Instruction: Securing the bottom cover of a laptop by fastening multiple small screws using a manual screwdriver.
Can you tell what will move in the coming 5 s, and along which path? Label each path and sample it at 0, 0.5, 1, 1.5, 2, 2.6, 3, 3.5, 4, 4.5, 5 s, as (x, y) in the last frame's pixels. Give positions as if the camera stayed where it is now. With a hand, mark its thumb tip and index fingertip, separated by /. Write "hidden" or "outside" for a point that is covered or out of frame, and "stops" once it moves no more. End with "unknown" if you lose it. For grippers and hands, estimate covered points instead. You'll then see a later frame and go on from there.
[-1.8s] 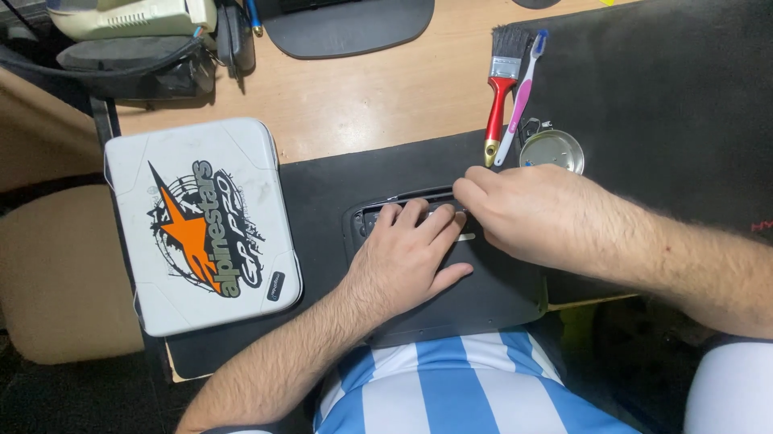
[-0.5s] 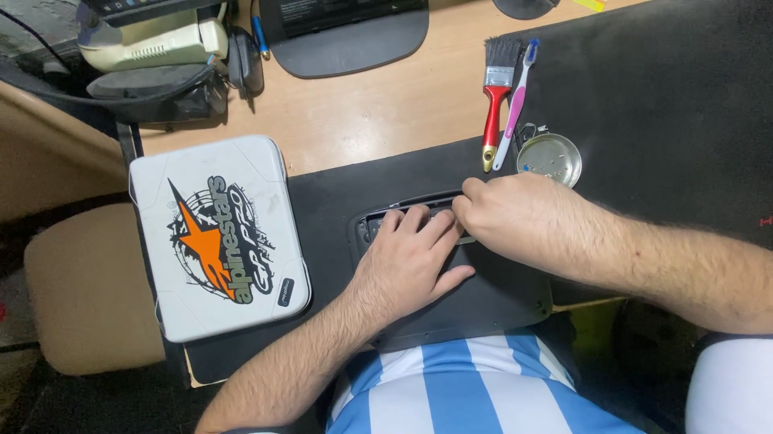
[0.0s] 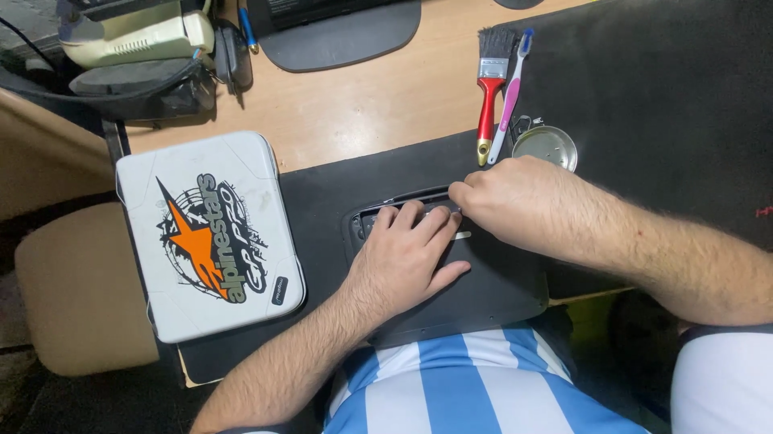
orange and red screwdriver: hidden (493, 186) (611, 124) (597, 122) (587, 132) (578, 141) (586, 131) (597, 127) (590, 130) (584, 127) (606, 118)
left hand: (463, 265)/(454, 222) (468, 266)/(457, 211) (468, 267)/(458, 209) (463, 273)/(457, 212) (456, 279)/(457, 215) (453, 279)/(452, 213) stops
right hand: (484, 210)/(475, 201) (505, 197)/(513, 187) (581, 118)/(588, 130) (573, 123)/(586, 108) (562, 137)/(576, 123) (556, 149)/(571, 125) (566, 131)/(584, 112) (579, 125)/(594, 103) (566, 132)/(583, 109) (561, 132)/(581, 106) (592, 108)/(611, 88)

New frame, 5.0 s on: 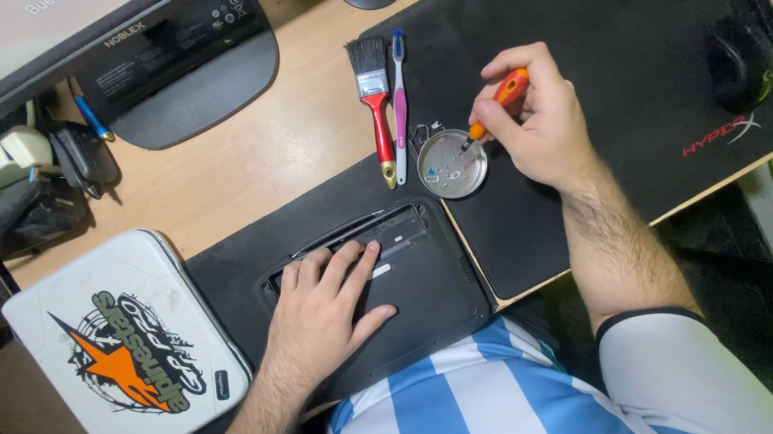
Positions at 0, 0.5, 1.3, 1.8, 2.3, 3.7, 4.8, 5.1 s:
orange and red screwdriver: (494, 108) (445, 156) (413, 187) (417, 196) (415, 210) (466, 151) (501, 149) (506, 149)
black laptop: (377, 297) (377, 297) (377, 297) (377, 297) (377, 297) (377, 297) (360, 286) (359, 289)
small screw: hidden (416, 213) (387, 242) (383, 243) (383, 244) (417, 199) (458, 193) hidden
left hand: (392, 307)/(371, 245) (390, 288)/(367, 245) (384, 244)/(379, 235) (385, 245)/(377, 243) (387, 245)/(376, 244) (319, 264)/(293, 270) (188, 298)/(254, 252) (191, 308)/(257, 259)
right hand: (478, 102)/(488, 77) (436, 161)/(433, 131) (402, 197)/(401, 156) (401, 204)/(410, 164) (397, 221)/(405, 187) (445, 155)/(474, 119) (494, 145)/(495, 103) (502, 141)/(494, 147)

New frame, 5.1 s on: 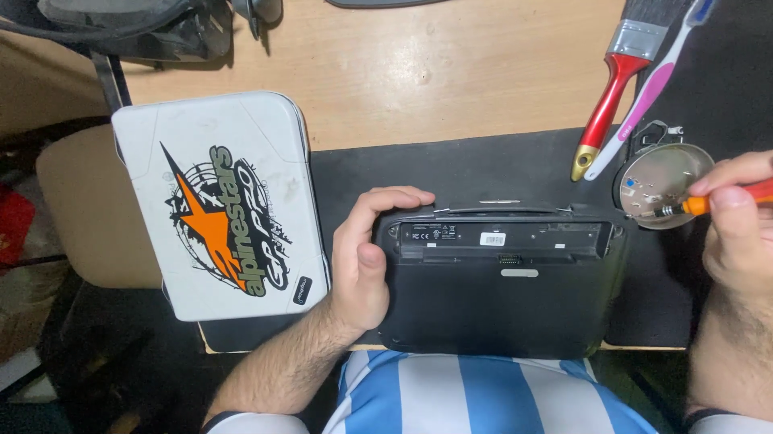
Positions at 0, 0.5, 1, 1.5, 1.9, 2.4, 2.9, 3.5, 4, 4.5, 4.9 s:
orange and red screwdriver: (719, 199) (720, 197) (740, 181) (744, 179) (736, 178) (645, 197) (508, 202) (506, 205) (469, 231) hidden hidden
black laptop: (495, 282) (493, 278) (488, 268) stops
small screw: hidden hidden hidden hidden hidden (545, 227) (453, 225) (456, 223) hidden hidden hidden
left hand: (365, 249)/(414, 205) (452, 241)/(443, 234) (457, 244)/(461, 228) (466, 250)/(454, 227) (469, 252)/(444, 212) (464, 257)/(426, 220) (461, 262)/(439, 246) (461, 261)/(441, 241) (471, 268)/(450, 230) (466, 268)/(447, 235) (461, 270)/(442, 242)
right hand: (727, 190)/(697, 187) (730, 182)/(720, 168) (724, 171)/outside (721, 168)/outside (716, 168)/outside (619, 192)/(682, 166) (488, 205)/(521, 177) (481, 210)/(512, 182) (477, 246)/(478, 231) (510, 224)/(513, 263) (469, 219)/(501, 236)

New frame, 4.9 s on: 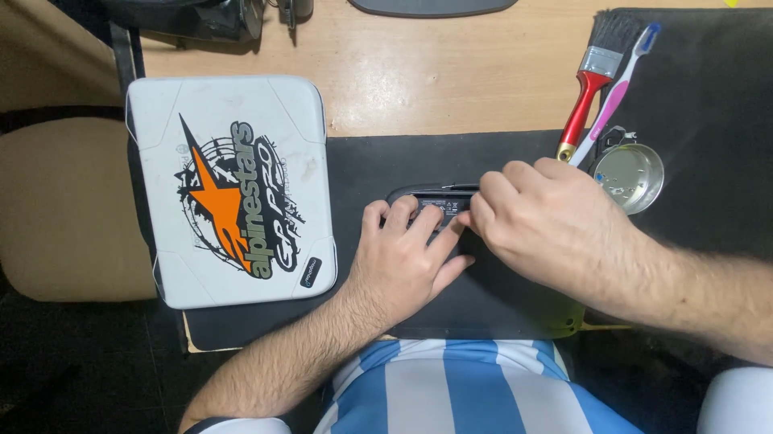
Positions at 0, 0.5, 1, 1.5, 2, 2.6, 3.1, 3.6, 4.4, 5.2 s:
orange and red screwdriver: hidden hidden hidden hidden hidden hidden (478, 214) (590, 215) (672, 201) (686, 196)
left hand: (467, 255)/(453, 226) (468, 253)/(452, 228) (467, 253)/(455, 222) (467, 251)/(452, 225) (467, 255)/(457, 222) (469, 253)/(457, 221) (467, 254)/(452, 220) (458, 243)/(431, 201) (385, 192)/(389, 193) (399, 199)/(395, 201)
right hand: (479, 203)/(507, 218) (492, 216)/(508, 225) (519, 220)/(480, 214) (502, 214)/(476, 222) (511, 217)/(495, 211) (502, 218)/(499, 215) (489, 218)/(511, 218) (594, 224)/(580, 207) (653, 184)/(652, 182) (682, 204)/(678, 173)

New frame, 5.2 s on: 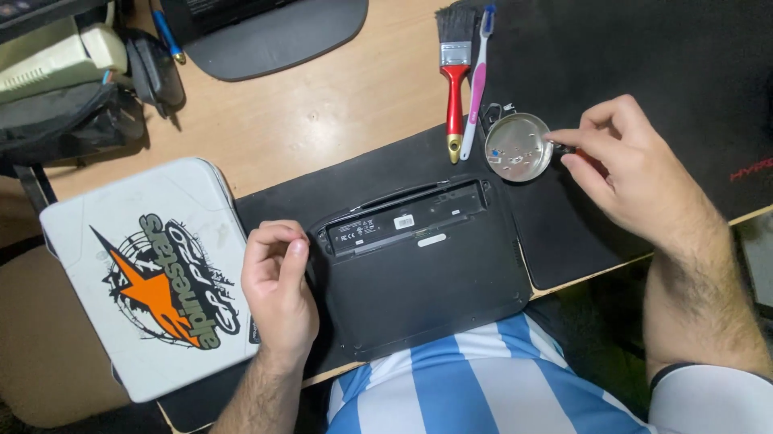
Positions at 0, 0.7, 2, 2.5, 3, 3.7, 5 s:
orange and red screwdriver: (568, 149) (613, 124) (554, 147) (568, 138) (597, 127) (609, 132) (601, 175)
left hand: (300, 239)/(297, 242) (300, 237)/(297, 238) (300, 238)/(298, 240) (304, 239)/(301, 241) (305, 239)/(302, 242) (305, 239)/(302, 242) (461, 329)/(445, 256)
right hand: (568, 157)/(553, 131) (604, 111)/(635, 99) (527, 147)/(571, 134) (551, 138)/(593, 120) (588, 116)/(608, 112) (609, 123)/(617, 128) (592, 168)/(592, 161)

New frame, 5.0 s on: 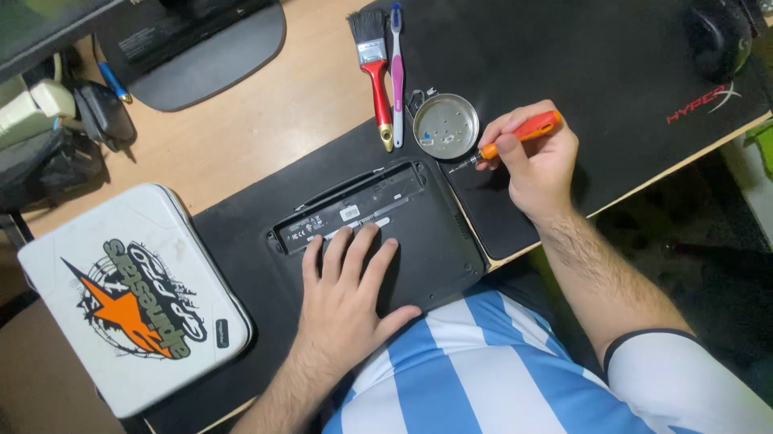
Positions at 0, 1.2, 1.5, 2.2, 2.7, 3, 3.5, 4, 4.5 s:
orange and red screwdriver: (510, 140) (429, 243) (428, 245) (448, 258) (445, 284) (444, 285) (440, 287) (406, 285) hidden
black laptop: (377, 251) (357, 228) stops
small screw: (451, 171) (387, 274) (386, 273) (406, 277) (406, 280) (404, 281) (403, 282) hidden hidden
left hand: (419, 311)/(390, 242) (391, 276)/(385, 273) (386, 275)/(382, 274) (398, 295)/(390, 280) (402, 294)/(401, 288) (404, 295)/(402, 290) stops
right hand: (497, 134)/(502, 129) (412, 259)/(419, 236) (411, 261)/(418, 236) (428, 269)/(437, 250) (420, 288)/(427, 276) (419, 289)/(425, 278) (417, 290)/(421, 281) (413, 294)/(401, 284) (418, 290)/(414, 272)

